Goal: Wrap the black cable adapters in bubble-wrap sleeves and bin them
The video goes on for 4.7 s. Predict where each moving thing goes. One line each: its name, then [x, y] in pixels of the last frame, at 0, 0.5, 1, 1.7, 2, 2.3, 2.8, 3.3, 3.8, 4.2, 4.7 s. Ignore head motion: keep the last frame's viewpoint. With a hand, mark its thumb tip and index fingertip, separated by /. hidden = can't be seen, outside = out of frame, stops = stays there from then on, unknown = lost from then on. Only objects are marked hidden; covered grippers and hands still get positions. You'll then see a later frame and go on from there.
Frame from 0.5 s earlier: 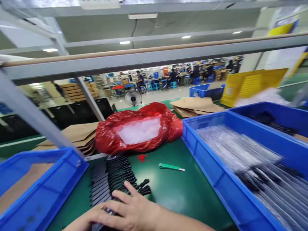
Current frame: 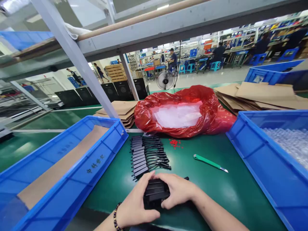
bunch of black cable adapters: [158, 191] [160, 193] [153, 191] [148, 190] [149, 191] [151, 192] [151, 192] [151, 190] [153, 192] [153, 187] [150, 189]
left hand: [156, 208]/[153, 171] [156, 200]/[155, 177] [145, 206]/[146, 182] [140, 216]/[133, 180] [141, 209]/[135, 181] [148, 226]/[137, 182] [146, 219]/[136, 183] [144, 212]/[142, 179] [142, 201]/[144, 178] [143, 198]/[142, 178] [142, 199]/[140, 177]
right hand: [165, 208]/[152, 182] [173, 213]/[158, 176] [164, 197]/[153, 181] [157, 193]/[157, 199] [160, 197]/[161, 204] [161, 205]/[165, 209] [160, 201]/[163, 207] [159, 197]/[158, 202] [167, 194]/[157, 179] [179, 173]/[177, 166] [163, 189]/[162, 191]

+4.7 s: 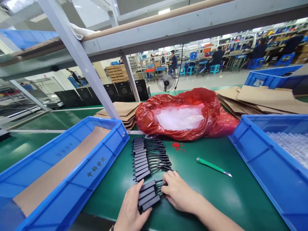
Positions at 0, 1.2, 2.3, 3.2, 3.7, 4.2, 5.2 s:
bunch of black cable adapters: [153, 194] [149, 187] [139, 182] [145, 181] stops
row of black cable adapters: [148, 157] [148, 157] [144, 153] stops
left hand: [145, 204]/[143, 181] [135, 186]/[128, 171] [143, 136]/[141, 132] [156, 175]/[158, 174] [153, 183]/[155, 181] [152, 187]/[155, 186] [156, 182]/[159, 181]
right hand: [166, 195]/[166, 197] [147, 204]/[150, 171] [129, 199]/[141, 166] [186, 149]/[184, 150] [171, 164]/[170, 167] [168, 172]/[170, 174] [165, 171]/[168, 173]

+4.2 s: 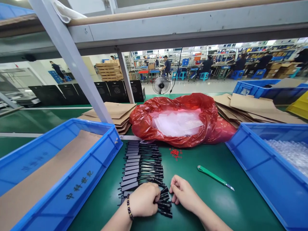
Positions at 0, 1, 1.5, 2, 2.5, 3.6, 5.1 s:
bunch of black cable adapters: [144, 203] [145, 202] [145, 203] [146, 207] [145, 208] [145, 209] [143, 209]
left hand: [152, 206]/[156, 205] [157, 200]/[160, 199] [157, 203]/[163, 201] [159, 200]/[170, 181] [169, 194]/[168, 189] [168, 197]/[164, 193] [160, 193]/[161, 189]
right hand: [169, 186]/[172, 188] [166, 185]/[170, 187] [166, 186]/[170, 189] [169, 184]/[170, 188] [167, 187]/[171, 189] [165, 193]/[168, 195] [170, 175]/[172, 178]

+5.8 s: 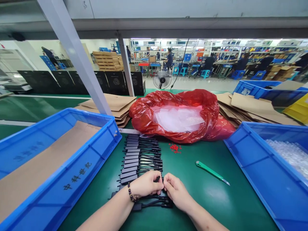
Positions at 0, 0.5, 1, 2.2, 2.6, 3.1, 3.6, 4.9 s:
left hand: [165, 187]/[161, 185] [163, 188]/[165, 188] [160, 190]/[164, 183] [163, 186]/[164, 188] [154, 190]/[166, 180] [158, 183]/[161, 180] [159, 182]/[160, 181] [163, 182]/[162, 183]
right hand: [162, 180]/[166, 186] [177, 161]/[175, 163] [180, 154]/[179, 158] [178, 154]/[177, 156] [180, 153]/[179, 155] [167, 172]/[169, 175] [159, 176]/[163, 180] [183, 146]/[180, 147]

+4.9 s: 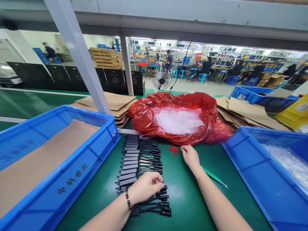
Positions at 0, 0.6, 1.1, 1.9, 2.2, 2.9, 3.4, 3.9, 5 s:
left hand: [164, 185]/[163, 187] [152, 169]/[155, 171] [146, 178]/[153, 176] [156, 176]/[155, 173] [158, 182]/[160, 175] [168, 174]/[166, 174] [164, 175]/[162, 173] [169, 175]/[163, 175] [167, 171]/[161, 171]
right hand: [183, 148]/[180, 149] [183, 150]/[181, 150] [180, 151]/[178, 151] [166, 165]/[167, 165] [161, 166]/[162, 167] [168, 168]/[169, 169] [166, 172]/[167, 176] [163, 171]/[166, 176] [164, 168]/[166, 173]

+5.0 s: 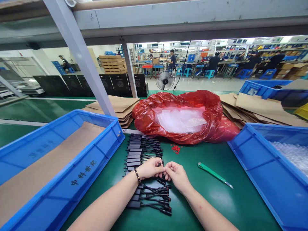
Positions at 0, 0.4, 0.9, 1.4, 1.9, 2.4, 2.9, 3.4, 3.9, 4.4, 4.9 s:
left hand: [167, 169]/[161, 169] [165, 169]/[164, 169] [164, 167]/[163, 164] [164, 165]/[161, 164] [164, 166]/[160, 166] [162, 165]/[164, 165] [148, 148]/[151, 149] [151, 164]/[157, 159] [153, 163]/[158, 161] [165, 156]/[165, 159] [162, 157]/[162, 157]
right hand: [163, 166]/[166, 171] [169, 161]/[169, 165] [183, 147]/[181, 149] [164, 162]/[165, 166] [162, 164]/[164, 167] [179, 153]/[175, 152] [181, 153]/[179, 155] [181, 152]/[178, 154] [178, 153]/[177, 154] [168, 152]/[169, 153] [163, 155]/[165, 158]

